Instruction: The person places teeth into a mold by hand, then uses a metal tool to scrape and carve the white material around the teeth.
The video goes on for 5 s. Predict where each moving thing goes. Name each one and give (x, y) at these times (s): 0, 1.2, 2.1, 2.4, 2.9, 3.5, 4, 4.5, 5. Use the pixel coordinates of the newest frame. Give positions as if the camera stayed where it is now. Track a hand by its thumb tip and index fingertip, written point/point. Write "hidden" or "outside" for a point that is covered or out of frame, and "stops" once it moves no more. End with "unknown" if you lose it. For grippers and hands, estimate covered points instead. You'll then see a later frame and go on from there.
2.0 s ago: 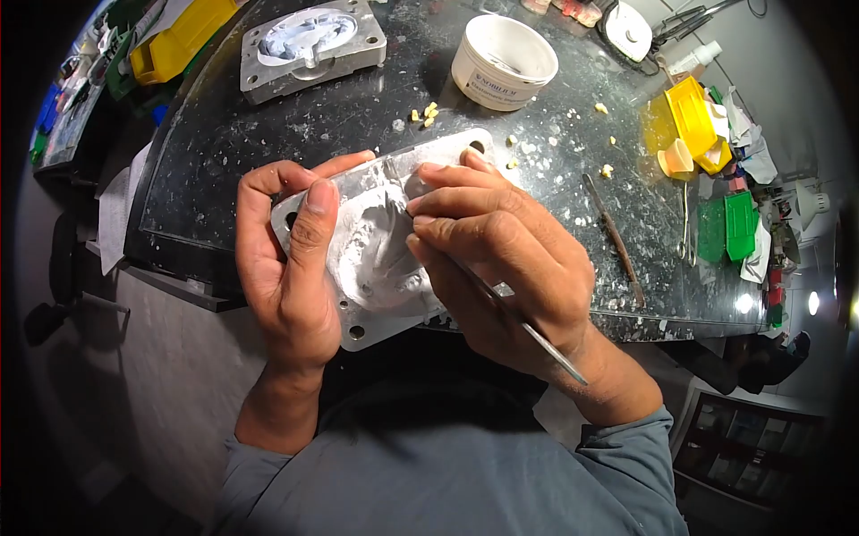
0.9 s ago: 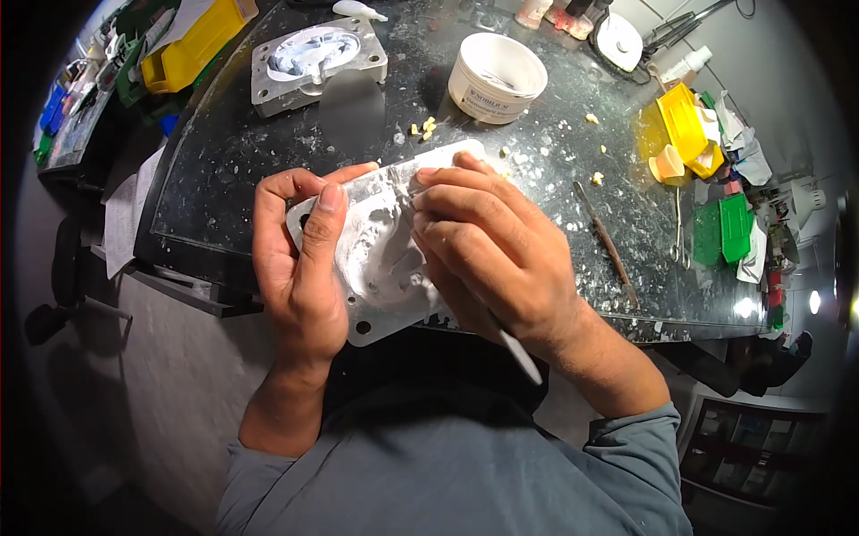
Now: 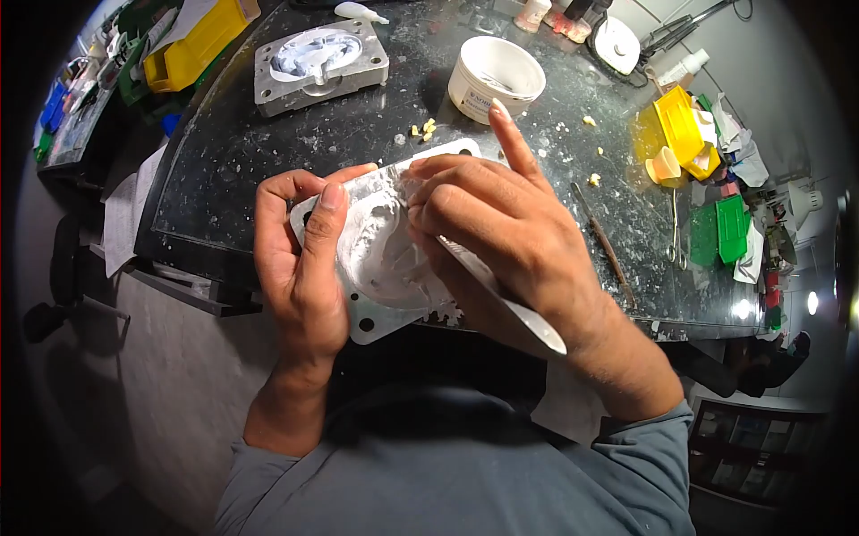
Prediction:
steel carving tool: (482, 276) (486, 278) (486, 266) (484, 281) (478, 291) (469, 298) (440, 317) (466, 293) (514, 265)
right hand: (437, 236)/(432, 231) (417, 235)/(419, 223) (452, 246)/(429, 232) (418, 236)/(427, 220) (420, 232)/(422, 225) (415, 239)/(417, 233) (401, 252)/(404, 244) (427, 236)/(423, 228) (439, 229)/(444, 216)

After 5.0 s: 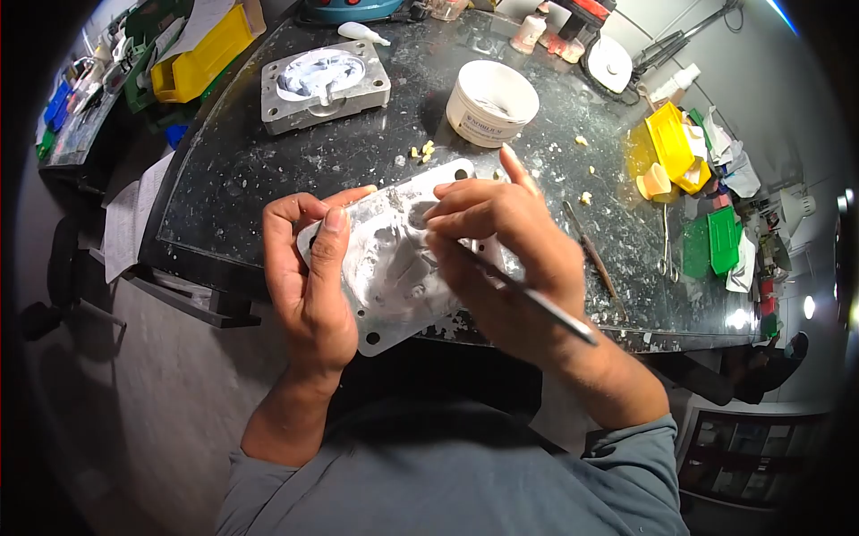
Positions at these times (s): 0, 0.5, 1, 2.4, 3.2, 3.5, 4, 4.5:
steel carving tool: (507, 280) (478, 288) (479, 291) (477, 283) (472, 276) (479, 276) (467, 298) (484, 289)
right hand: (438, 247)/(443, 235) (427, 253)/(433, 237) (421, 258)/(423, 245) (455, 277)/(429, 258) (454, 280)/(429, 250) (441, 262)/(432, 236) (425, 256)/(420, 238) (428, 259)/(432, 239)

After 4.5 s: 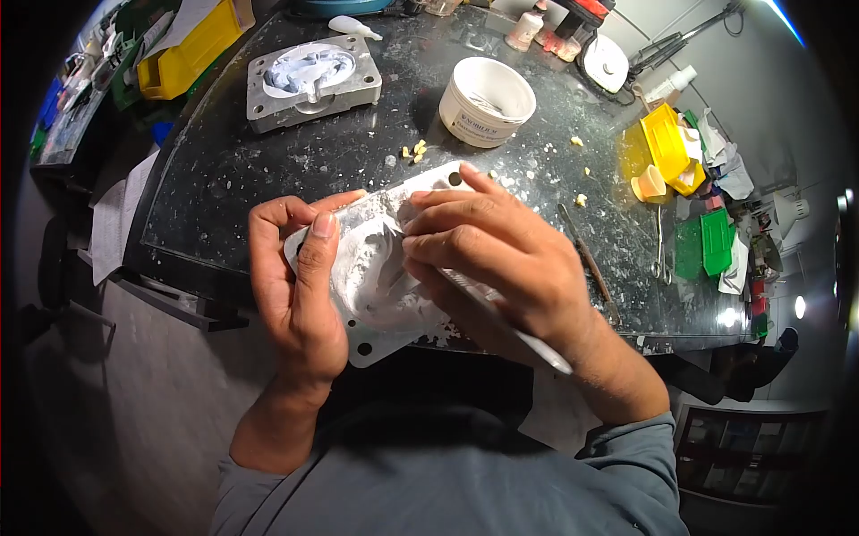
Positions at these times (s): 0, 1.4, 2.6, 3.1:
steel carving tool: (481, 300) (498, 269) (495, 261) (494, 260)
right hand: (422, 268)/(426, 248) (427, 244)/(429, 235) stops

